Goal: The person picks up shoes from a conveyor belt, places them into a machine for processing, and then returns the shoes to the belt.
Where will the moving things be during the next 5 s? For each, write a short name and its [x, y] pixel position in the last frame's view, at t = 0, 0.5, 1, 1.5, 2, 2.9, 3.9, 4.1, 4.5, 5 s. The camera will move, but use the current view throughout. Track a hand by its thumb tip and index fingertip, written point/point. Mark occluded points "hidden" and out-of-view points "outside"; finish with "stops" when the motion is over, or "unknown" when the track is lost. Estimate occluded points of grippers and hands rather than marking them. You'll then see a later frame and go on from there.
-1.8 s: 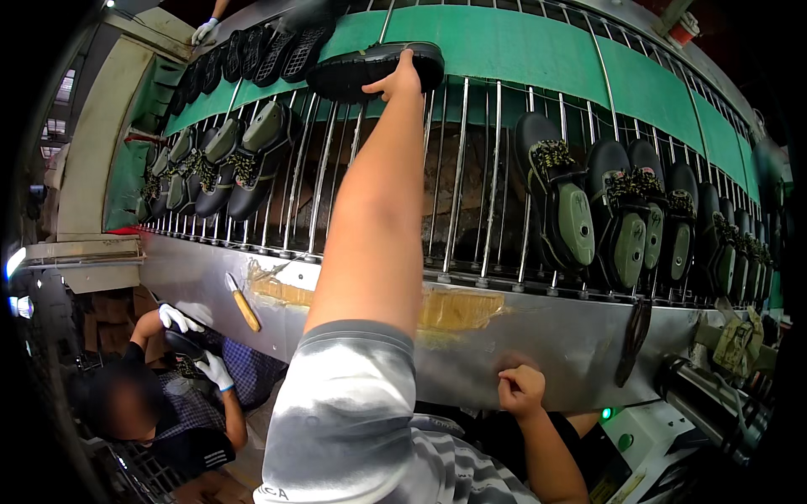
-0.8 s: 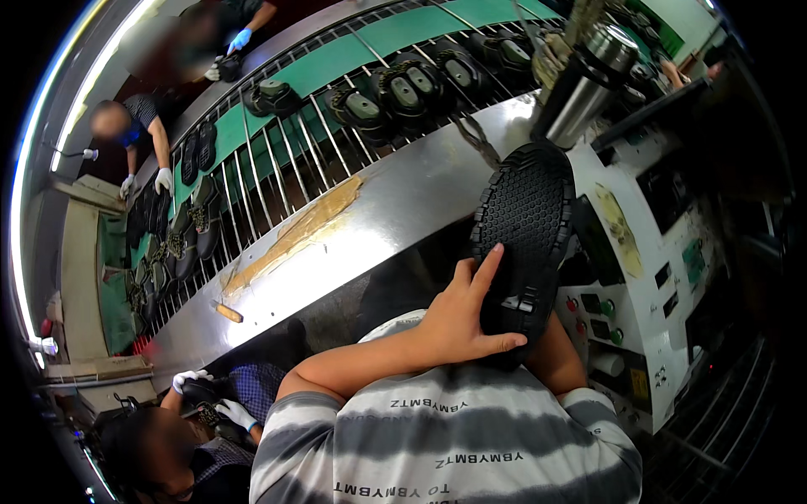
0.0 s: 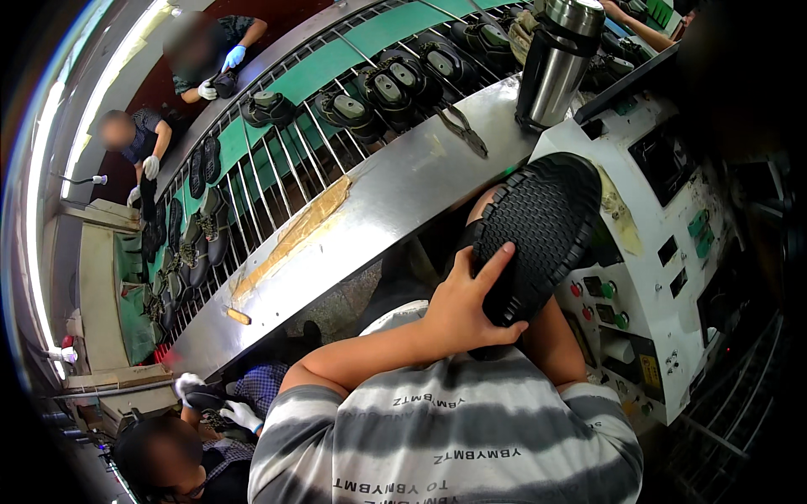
black safety shoe with green last: [530, 246] [568, 262] [566, 263] [530, 247] [506, 253] [520, 251] [510, 240] [487, 217] [522, 163] [690, 175]
left hand: [516, 327]/[501, 241] [524, 339]/[550, 274] [519, 335]/[544, 269] [517, 311]/[513, 230] [481, 244]/[481, 180] [493, 261]/[486, 179] [456, 346]/[446, 235] [441, 297]/[442, 228] [489, 183]/[543, 198] [423, 208]/[423, 210]
right hand: [539, 229]/[505, 216] [541, 248]/[520, 238] [538, 246]/[523, 230] [522, 221]/[498, 202] [497, 224]/[469, 212] [505, 209]/[469, 200] [532, 212]/[486, 201] [570, 228]/[513, 204] [563, 197]/[534, 163] [703, 177]/[716, 176]

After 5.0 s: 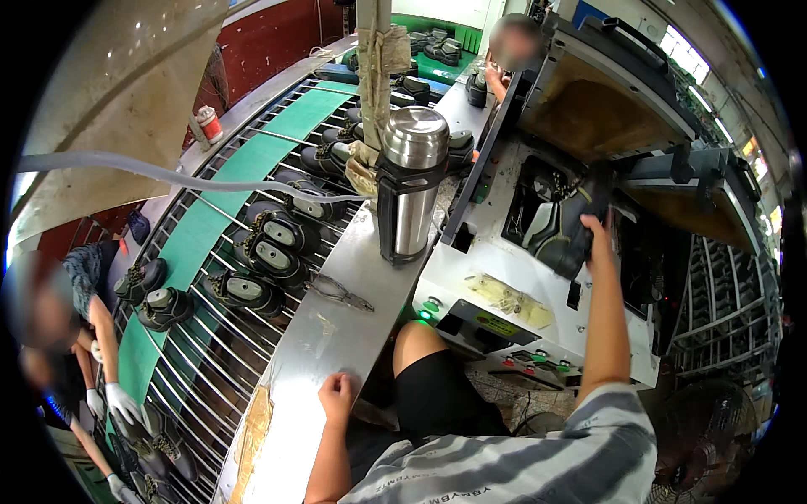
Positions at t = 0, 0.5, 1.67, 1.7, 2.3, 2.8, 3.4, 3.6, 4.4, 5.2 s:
black safety shoe with green last: [570, 220] [550, 208] hidden hidden hidden hidden hidden hidden hidden hidden
black safety shoe with green last: hidden hidden [642, 237] [645, 238] [638, 308] [257, 373] [223, 327] [228, 319] stops
black safety shoe with green last: [164, 309] [164, 309] [164, 309] [164, 309] [164, 309] [164, 309] [164, 309] [156, 306] [184, 379] [641, 345]
left hand: [346, 377]/[347, 377] [355, 380]/[355, 380] [364, 386]/[373, 375] [361, 390]/[370, 379] [418, 392]/[427, 373] [257, 402]/[255, 385] [209, 316]/[194, 335] [170, 294]/[166, 325] [190, 407]/[187, 398] [492, 389]/[502, 377]
right hand: [585, 218]/[594, 201] [541, 188]/[574, 177] [643, 259]/[661, 253] [644, 258]/[661, 252] [605, 365]/[614, 334] [302, 414]/[293, 379] [329, 360]/[324, 341] [326, 362]/[317, 345] [328, 359]/[318, 345] [638, 377]/[639, 335]

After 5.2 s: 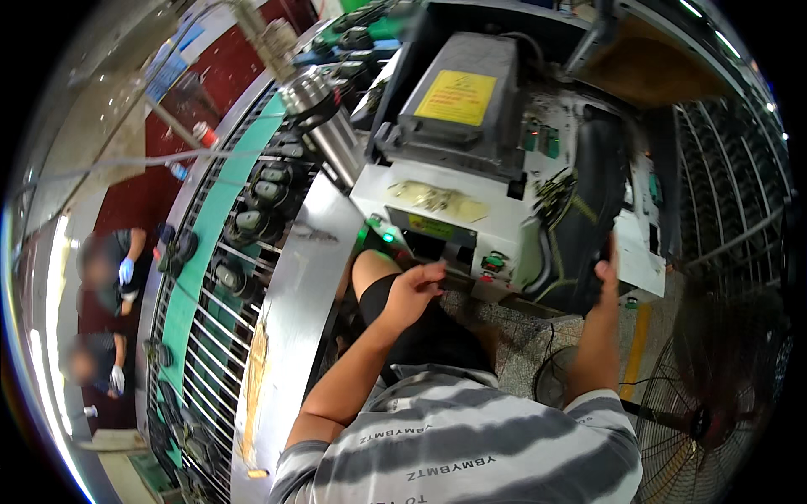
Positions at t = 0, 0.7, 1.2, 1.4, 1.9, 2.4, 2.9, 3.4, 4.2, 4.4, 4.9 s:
black safety shoe with green last: hidden hidden hidden hidden hidden hidden [364, 123] [434, 90] [364, 164] [269, 256] [235, 329]
black safety shoe with green last: [577, 214] [618, 149] [624, 152] [624, 152] [624, 152] hidden hidden hidden hidden hidden hidden
left hand: [434, 289]/[440, 275] [419, 305]/[426, 301] [459, 314]/[472, 312] [513, 297]/[528, 290] [516, 340]/[575, 337] outside/[448, 461] [323, 234]/[316, 248] [290, 358]/[297, 367] [310, 347]/[314, 349] [324, 326]/[342, 304] [251, 347]/[251, 341]
right hand: [599, 265]/[600, 217] [612, 141]/[636, 130] [641, 282]/[638, 284] [624, 309]/[618, 316] [473, 305]/[476, 304] [455, 304]/[458, 304] [440, 262]/[445, 264] [461, 110]/[493, 84] [446, 186]/[463, 147] [380, 282]/[383, 231] [315, 332]/[310, 324]

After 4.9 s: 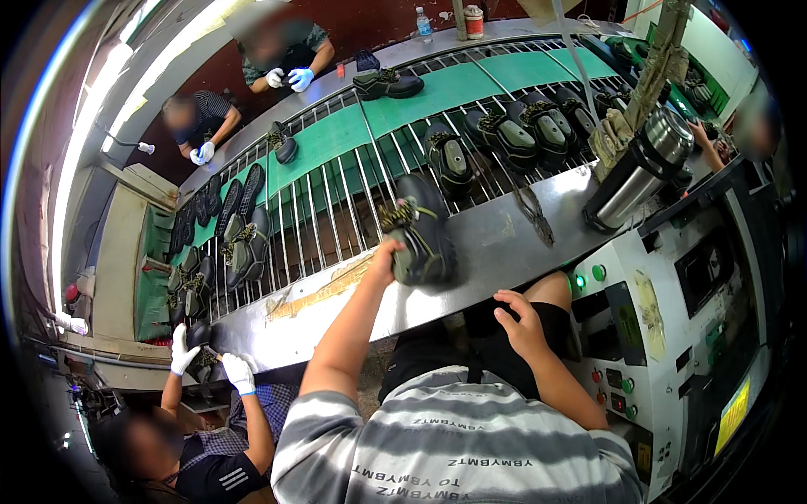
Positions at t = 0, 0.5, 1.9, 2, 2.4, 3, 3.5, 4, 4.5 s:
black safety shoe with green last: [420, 231] [400, 181] [440, 166] stops
black safety shoe with green last: [387, 84] [387, 84] [366, 77] [360, 95] [397, 152] [672, 303] [715, 281] [713, 274] [712, 269]
left hand: [398, 243]/[401, 237] [402, 177]/[385, 175] [368, 85]/[358, 79] [338, 79]/[334, 86] [367, 125]/[364, 103] [479, 248]/[472, 261] [468, 264]/[465, 271] stops
right hand: [498, 312]/[496, 298] [516, 298]/[518, 292] [519, 262]/[519, 262] [517, 255]/[517, 255] [423, 226]/[460, 160] [666, 325]/[690, 312] [725, 263]/[742, 276] [708, 264]/[726, 266] [702, 258]/[723, 263]

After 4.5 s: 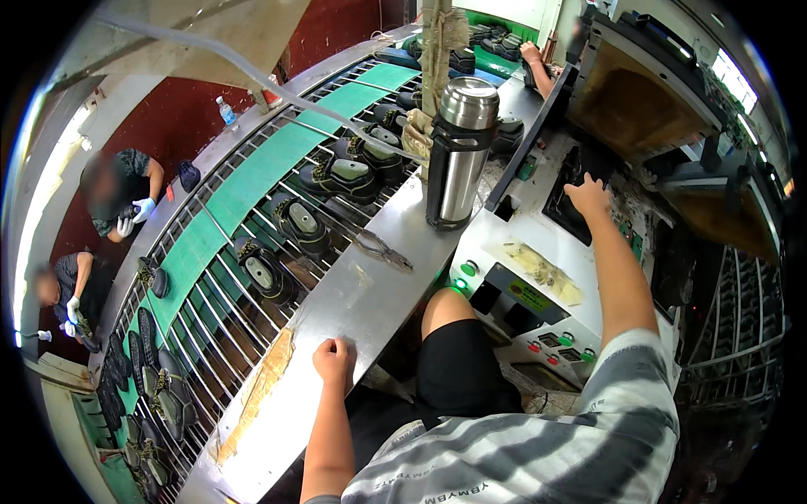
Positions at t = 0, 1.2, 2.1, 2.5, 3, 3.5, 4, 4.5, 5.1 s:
black safety shoe with green last: hidden [673, 250] [641, 306] [370, 334] [344, 336] [355, 324] [246, 298] [289, 246] [289, 246]
black safety shoe with green last: hidden [233, 343] [233, 343] [233, 343] [233, 343] [222, 336] [242, 442] [249, 438] [501, 379]
left hand: [338, 339]/[339, 346] [361, 337]/[365, 337] [421, 380]/[424, 364] [358, 378]/[343, 343] [306, 348]/[309, 342] [255, 324]/[240, 310] [234, 450]/[211, 441] [244, 441]/[219, 433] [525, 441]/[542, 419]
right hand: [567, 189]/[592, 178] [671, 258]/[693, 253] [610, 346]/[607, 332] [398, 382]/[379, 346] [363, 388]/[372, 346] [376, 357]/[372, 332] [248, 335]/[256, 300] [286, 373]/[275, 344] [443, 373]/[477, 345]

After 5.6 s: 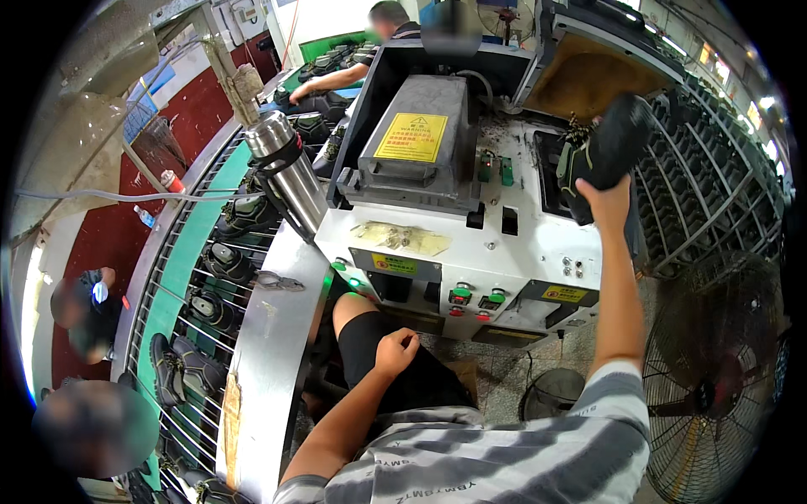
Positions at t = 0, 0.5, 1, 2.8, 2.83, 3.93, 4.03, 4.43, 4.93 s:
black safety shoe with green last: hidden hidden hidden hidden hidden [395, 155] [395, 155] [395, 155] [412, 139]
black safety shoe with green last: [605, 154] [565, 170] [565, 175] hidden hidden hidden hidden hidden hidden
black safety shoe with green last: [166, 368] [166, 368] [166, 368] [167, 362] [167, 363] [278, 368] [300, 343] [310, 321] [310, 321]
left hand: [417, 338]/[414, 337] [410, 330]/[408, 330] [405, 333]/[402, 333] [172, 340]/[151, 339] [173, 338]/[153, 338] [216, 362]/[217, 352] [230, 336]/[242, 325] [258, 328]/[262, 325] [266, 402]/[270, 403]
right hand: [584, 178]/[612, 164] [557, 152]/[582, 138] [555, 157]/[576, 154] [377, 338]/[380, 335] [380, 336]/[384, 334] [330, 347]/[306, 359] [344, 319]/[325, 328] [348, 296]/[351, 297] [401, 131]/[439, 107]

